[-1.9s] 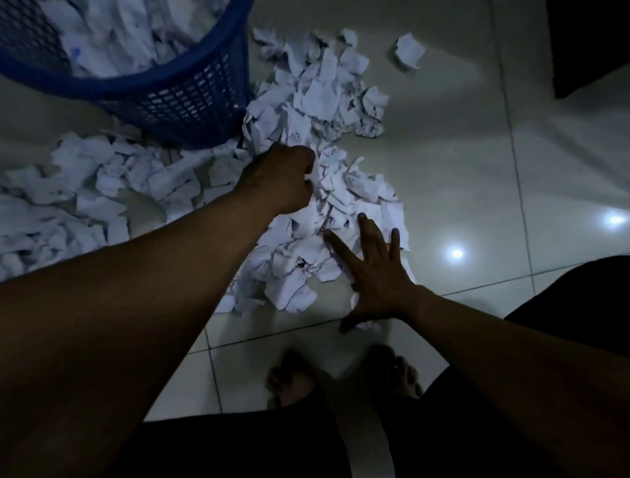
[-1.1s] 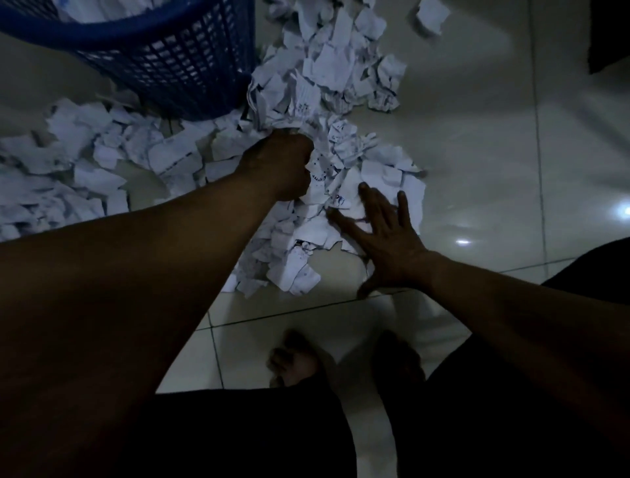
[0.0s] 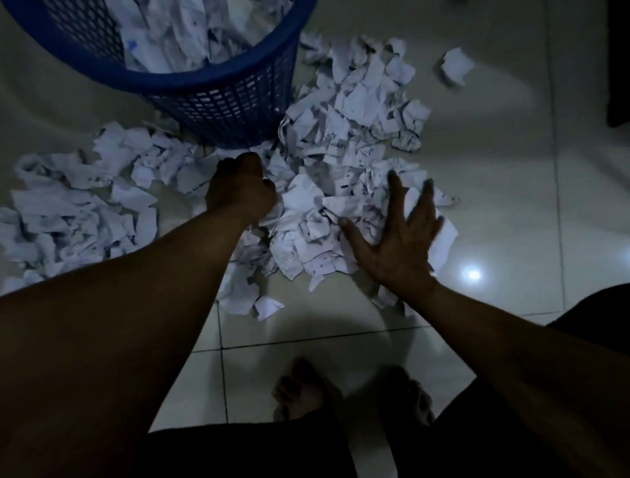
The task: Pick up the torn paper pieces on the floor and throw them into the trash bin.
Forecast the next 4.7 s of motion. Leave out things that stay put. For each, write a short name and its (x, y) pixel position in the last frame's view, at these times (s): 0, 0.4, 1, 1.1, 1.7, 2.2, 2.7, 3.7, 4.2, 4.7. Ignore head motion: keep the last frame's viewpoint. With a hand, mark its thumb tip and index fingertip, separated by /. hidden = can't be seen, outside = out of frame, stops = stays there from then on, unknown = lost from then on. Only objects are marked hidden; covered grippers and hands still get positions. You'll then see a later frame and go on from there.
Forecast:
pile of torn white paper: (325, 207) (333, 190) (298, 175) (299, 173) (316, 179) (317, 184) (303, 224) stops
handful of torn white paper: hidden hidden hidden hidden hidden (269, 172) (231, 181) (261, 171) outside outside
handful of torn white paper: hidden hidden hidden hidden (320, 142) (313, 125) (301, 159) (330, 12) outside outside
left hand: (263, 178)/(253, 173) (270, 166)/(247, 140) (315, 199)/(255, 149) (323, 201)/(260, 148) (327, 203)/(271, 141) (288, 189)/(284, 163) (249, 194)/(240, 178) (266, 138)/(252, 133) outside outside
right hand: (344, 218)/(396, 171) (335, 215)/(397, 187) (304, 181)/(318, 139) (307, 181)/(318, 149) (329, 145)/(333, 138) (310, 132)/(329, 87) (305, 161)/(308, 142) (329, 19)/(350, 39) outside outside

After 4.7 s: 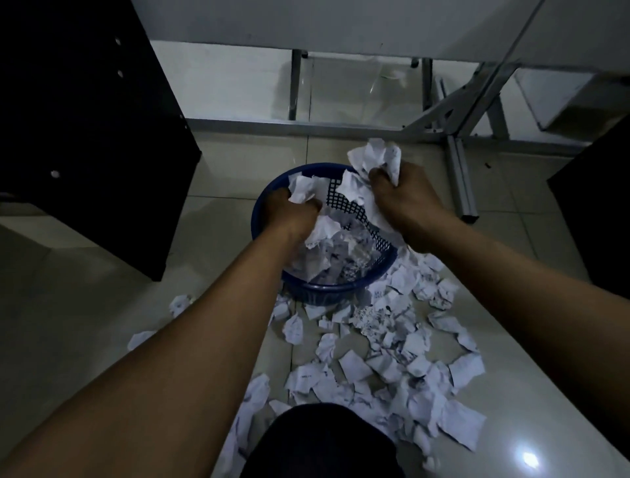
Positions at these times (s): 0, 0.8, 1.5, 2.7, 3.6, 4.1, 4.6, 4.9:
blue plastic mesh trash bin: (327, 237) (327, 237) (327, 237) (318, 209) (315, 210) (316, 208) (316, 212) (317, 242)
pile of torn white paper: (379, 365) (379, 365) (379, 365) (391, 346) (404, 339) (404, 339) (397, 360) (393, 367)
handful of torn white paper: (313, 212) (290, 226) (309, 226) hidden hidden hidden hidden hidden
handful of torn white paper: (370, 177) (320, 233) (342, 236) hidden hidden hidden hidden hidden
left hand: (321, 200)/(304, 192) (282, 226)/(273, 217) (342, 253)/(332, 246) (371, 242)/(364, 244) (372, 241)/(366, 239) (374, 241)/(366, 234) (374, 240)/(366, 234) (385, 256)/(368, 230)
right hand: (374, 164)/(363, 173) (309, 256)/(318, 202) (336, 232)/(328, 213) (410, 279)/(410, 275) (398, 254)/(399, 238) (360, 253)/(363, 231) (370, 308)/(360, 296) (402, 305)/(411, 286)

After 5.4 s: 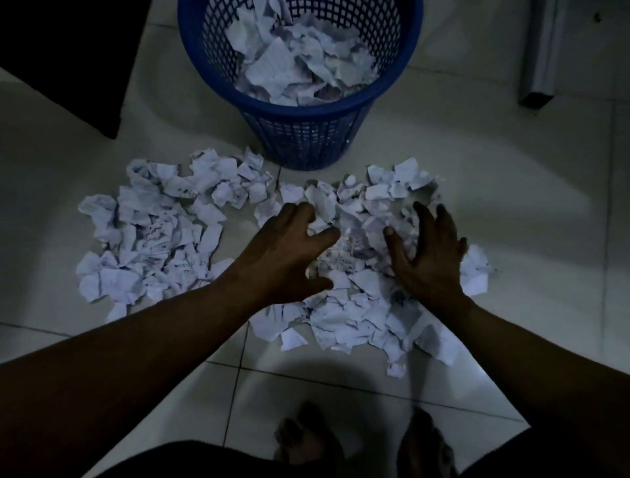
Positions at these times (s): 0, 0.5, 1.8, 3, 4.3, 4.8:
pile of torn white paper: (359, 271) (349, 259) (350, 256) (328, 273) stops
handful of torn white paper: hidden hidden hidden (313, 222) (226, 214) (217, 199)
handful of torn white paper: hidden hidden hidden (344, 220) outside (275, 44)
left hand: (324, 285)/(326, 236) (307, 347)/(336, 275) (316, 286)/(307, 227) (311, 228)/(311, 221) (225, 186)/(222, 177) (208, 172)/(205, 155)
right hand: (390, 232)/(418, 204) (384, 251)/(419, 238) (388, 300)/(423, 230) (338, 235)/(345, 209) outside (255, 75)/outside

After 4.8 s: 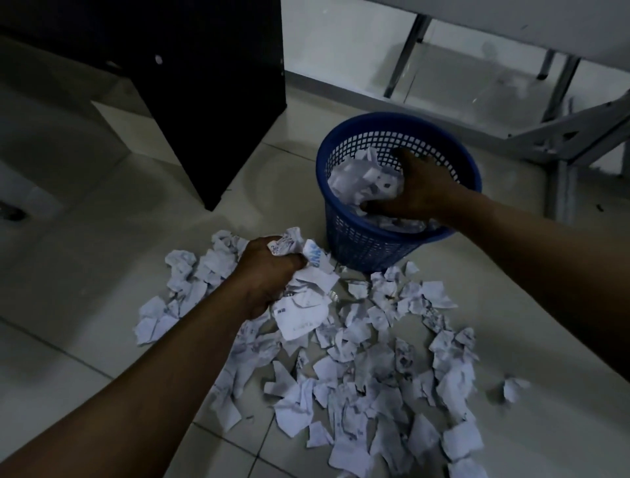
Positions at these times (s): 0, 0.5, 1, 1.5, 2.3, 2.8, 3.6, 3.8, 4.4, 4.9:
pile of torn white paper: (359, 370) (359, 370) (359, 370) (359, 370) (359, 370) (359, 368) (335, 353) (334, 351) (303, 347) (312, 355)
handful of torn white paper: (303, 281) (298, 243) (362, 174) (383, 165) (409, 195) hidden hidden hidden hidden hidden
left hand: (306, 260)/(304, 246) (303, 220)/(302, 207) (359, 147)/(357, 134) (387, 129)/(376, 124) (413, 162)/(394, 184) (325, 183)/(323, 178) (254, 341)/(241, 314) (261, 364)/(235, 321) (268, 323)/(249, 295) (270, 305)/(259, 278)
right hand: (359, 203)/(389, 155) (347, 201)/(357, 188) (400, 160)/(399, 156) (489, 175)/(486, 179) (483, 334)/(522, 337) (423, 339)/(446, 324) (388, 301)/(422, 283) (370, 297)/(394, 283) (319, 315)/(330, 288) (313, 305)/(321, 282)

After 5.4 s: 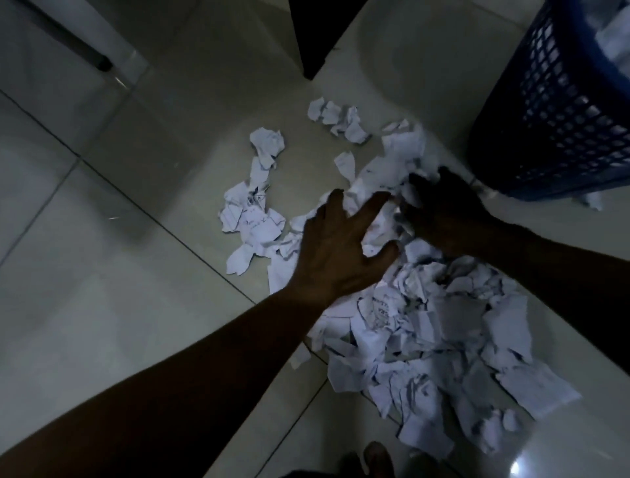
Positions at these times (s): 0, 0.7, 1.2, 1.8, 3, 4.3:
pile of torn white paper: (408, 306) (403, 302) (403, 302) (403, 302) (395, 288) (399, 308)
left hand: (395, 240)/(379, 189) (437, 149)/(428, 115) (407, 155)/(387, 143) (385, 124)/(370, 105) (307, 172)/(287, 147) (374, 260)/(354, 229)
right hand: (396, 206)/(412, 177) (537, 200)/(550, 168) (495, 231)/(495, 220) (467, 227)/(479, 200) (400, 171)/(411, 123) (382, 254)/(410, 188)

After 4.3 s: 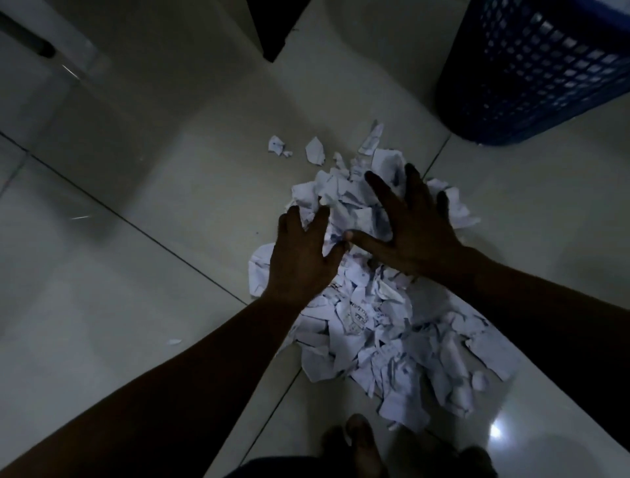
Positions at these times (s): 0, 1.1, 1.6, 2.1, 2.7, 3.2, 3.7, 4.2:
pile of torn white paper: (369, 286) (433, 260) stops
handful of torn white paper: (315, 222) (355, 194) (410, 111) (492, 26) outside outside stops
handful of torn white paper: (389, 197) (500, 114) hidden outside outside outside hidden hidden
left hand: (343, 241)/(322, 213) (362, 147)/(341, 124) (438, 24)/(460, 2) outside outside outside outside outside/(503, 16)
right hand: (348, 233)/(373, 167) (443, 117)/(444, 137) outside outside outside outside outside (570, 31)/(570, 22)

